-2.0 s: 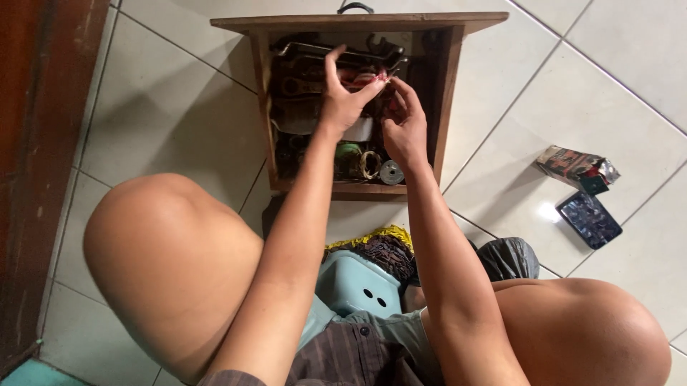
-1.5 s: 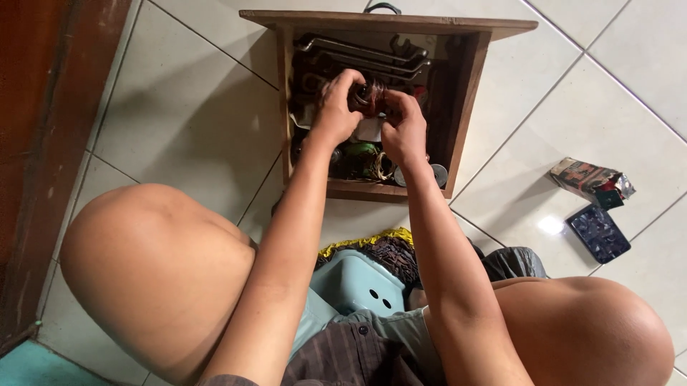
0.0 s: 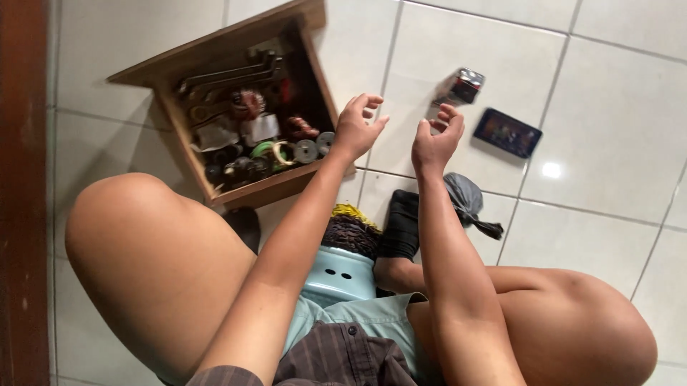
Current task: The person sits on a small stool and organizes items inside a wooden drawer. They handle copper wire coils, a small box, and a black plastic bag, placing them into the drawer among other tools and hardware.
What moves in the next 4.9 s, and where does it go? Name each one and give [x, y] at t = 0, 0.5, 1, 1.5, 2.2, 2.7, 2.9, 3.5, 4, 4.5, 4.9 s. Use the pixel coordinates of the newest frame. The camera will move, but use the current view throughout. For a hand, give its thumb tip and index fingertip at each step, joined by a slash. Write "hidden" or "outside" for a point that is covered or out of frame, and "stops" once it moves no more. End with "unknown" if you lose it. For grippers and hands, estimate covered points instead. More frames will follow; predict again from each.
small black and red box: [462, 87] [462, 87] [450, 103] [427, 106] [336, 124] [269, 133] [282, 125] [300, 91] [302, 70] stops
left hand: [387, 116]/[381, 99] [460, 110]/[468, 71] [445, 105]/[461, 97] [419, 108]/[423, 95] [321, 119]/[312, 103] [221, 117]/[221, 116] [245, 104]/[242, 102] [289, 81]/[270, 60] [293, 57]/[272, 35] [299, 59]/[273, 37] [311, 73]/[271, 39]
right hand: [426, 123]/[443, 106] [462, 114]/[489, 96] [442, 123]/[468, 90] [410, 113]/[427, 99] [318, 128]/[326, 106] [261, 175]/[266, 132] [268, 168]/[282, 128] [283, 119]/[307, 98] [285, 99]/[312, 85] [281, 101]/[317, 85] [276, 105]/[316, 81]

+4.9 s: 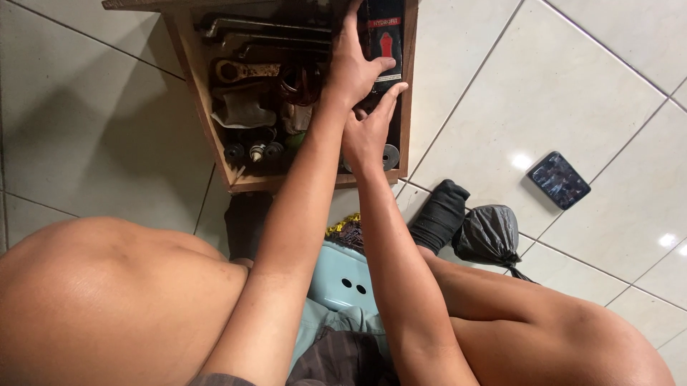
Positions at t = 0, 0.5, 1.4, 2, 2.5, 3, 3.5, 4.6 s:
small black and red box: [384, 45] [385, 45] [380, 39] [380, 43] [380, 56] [378, 59] [377, 58] [379, 36]
left hand: [395, 61]/outside [384, 80]/[359, 5] [391, 76]/[361, 11] [395, 71]/[357, 5] [386, 77]/[384, 36] [381, 74]/[381, 43] [372, 78]/[395, 30] [375, 166]/[380, 154]
right hand: [350, 105]/[406, 84] [363, 125]/[382, 97] [375, 123]/[383, 91] [367, 122]/[377, 108] [367, 137]/[359, 116] [362, 103]/[371, 92] [351, 105]/[380, 77] [393, 160]/[410, 139]

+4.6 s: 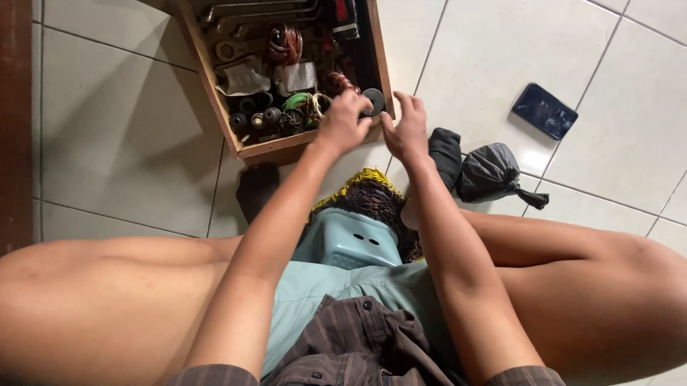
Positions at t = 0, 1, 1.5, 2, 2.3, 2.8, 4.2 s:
black plastic bag: [489, 174] [508, 175] [503, 172] [516, 164] [516, 117] [304, 55] [231, 12]
left hand: [369, 121]/[371, 108] [492, 200]/[504, 172] [508, 179]/[503, 161] [548, 153]/[535, 148] [537, 150]/[524, 93] [324, 91]/[265, 40] [240, 52]/[228, 18]
right hand: [384, 113]/[395, 91] [503, 192]/[529, 176] [511, 181]/[517, 178] [553, 163]/[553, 167] [548, 122]/[548, 127] [316, 37]/[324, 49] [237, 58]/[219, 6]

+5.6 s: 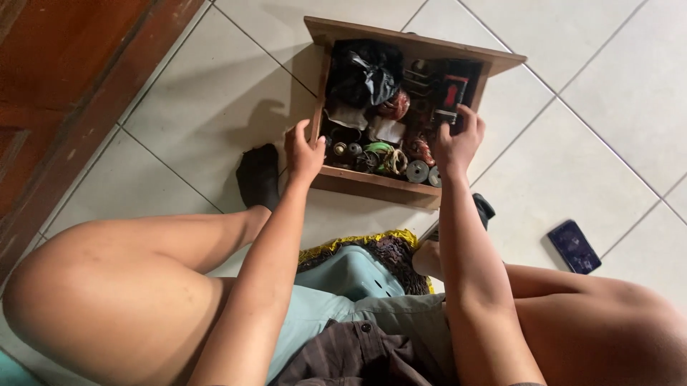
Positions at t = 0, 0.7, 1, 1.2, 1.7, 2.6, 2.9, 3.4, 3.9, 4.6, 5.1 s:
wooden drawer: [395, 113] [439, 132] [446, 127] [445, 130] [444, 134] [434, 129] [429, 147] [463, 133] [468, 131] [489, 149] [482, 146]
left hand: [322, 139]/[307, 120] [357, 115]/[347, 124] [366, 116]/[355, 120] [361, 116]/[352, 121] [371, 146]/[346, 151] [384, 173]/[362, 171] [381, 186]/[363, 183] [411, 144]/[392, 134] [416, 165]/[397, 163] [436, 122]/[420, 110] [517, 225]/[509, 192]
right hand: [445, 124]/[458, 106] [453, 204]/[454, 210] [459, 209]/[458, 214] [458, 207]/[461, 212] [505, 173]/[513, 176] [543, 158]/[534, 139] [541, 176]/[537, 166] [542, 210]/[547, 205] [542, 206]/[545, 206] [469, 247]/[473, 256] [520, 226]/[512, 217]

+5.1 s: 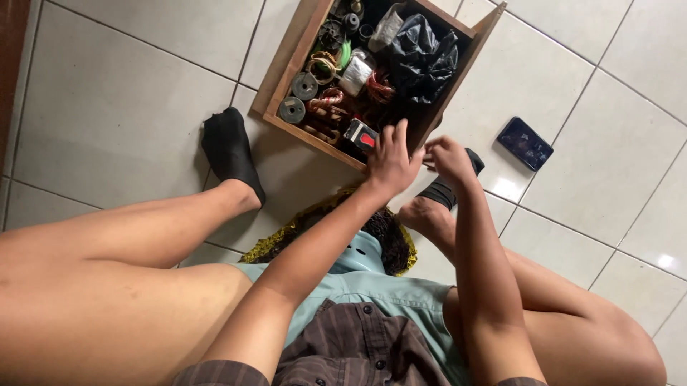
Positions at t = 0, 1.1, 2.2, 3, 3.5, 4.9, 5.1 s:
wooden drawer: [370, 77] [353, 93] [362, 94] stops
twisted copper wire coil: [326, 102] [326, 102] [326, 102] [326, 102] [335, 67] [373, 165] [361, 175]
left hand: [421, 152]/[405, 120] [358, 202]/[374, 174] [354, 185]/[356, 181] [310, 184]/[306, 158] [323, 78]/[310, 78] [355, 169]/[347, 160] [342, 179]/[332, 171]
right hand: [433, 150]/[425, 143] [399, 160]/[399, 158] [402, 161]/[402, 149] [357, 202]/[368, 212] [379, 153]/[384, 152] [377, 173]/[380, 158] [371, 179]/[370, 171]

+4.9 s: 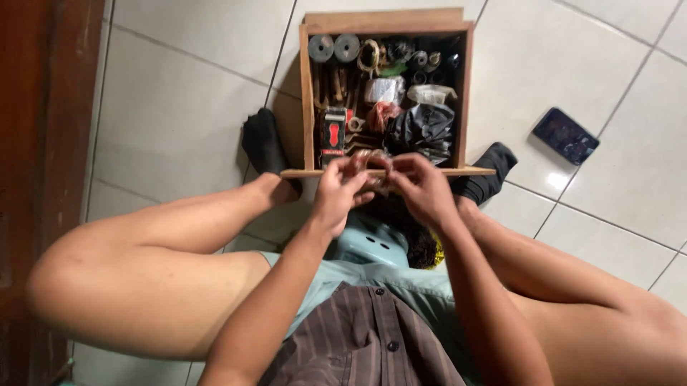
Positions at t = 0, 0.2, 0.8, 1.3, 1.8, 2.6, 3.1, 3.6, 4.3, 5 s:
twisted copper wire coil: [371, 172] [360, 181] [341, 220] [388, 173] [363, 150] [351, 139] [350, 141] stops
left hand: [364, 173]/[357, 164] [352, 182]/[343, 174] [330, 189]/[318, 174] [372, 125]/[363, 108] [367, 134]/[381, 132] [336, 128]/[344, 116] [392, 152]/[388, 143] [413, 157]/[415, 137] [403, 160]/[410, 148] [410, 157]/[408, 158]
right hand: [385, 177]/[388, 162] [378, 183]/[379, 174] [359, 204]/[354, 192] [482, 189]/[477, 176] [430, 157]/[433, 136] [426, 145]/[427, 148] [437, 142]/[440, 145] [429, 148]/[432, 140] [456, 129]/[473, 128] [432, 145]/[439, 147]

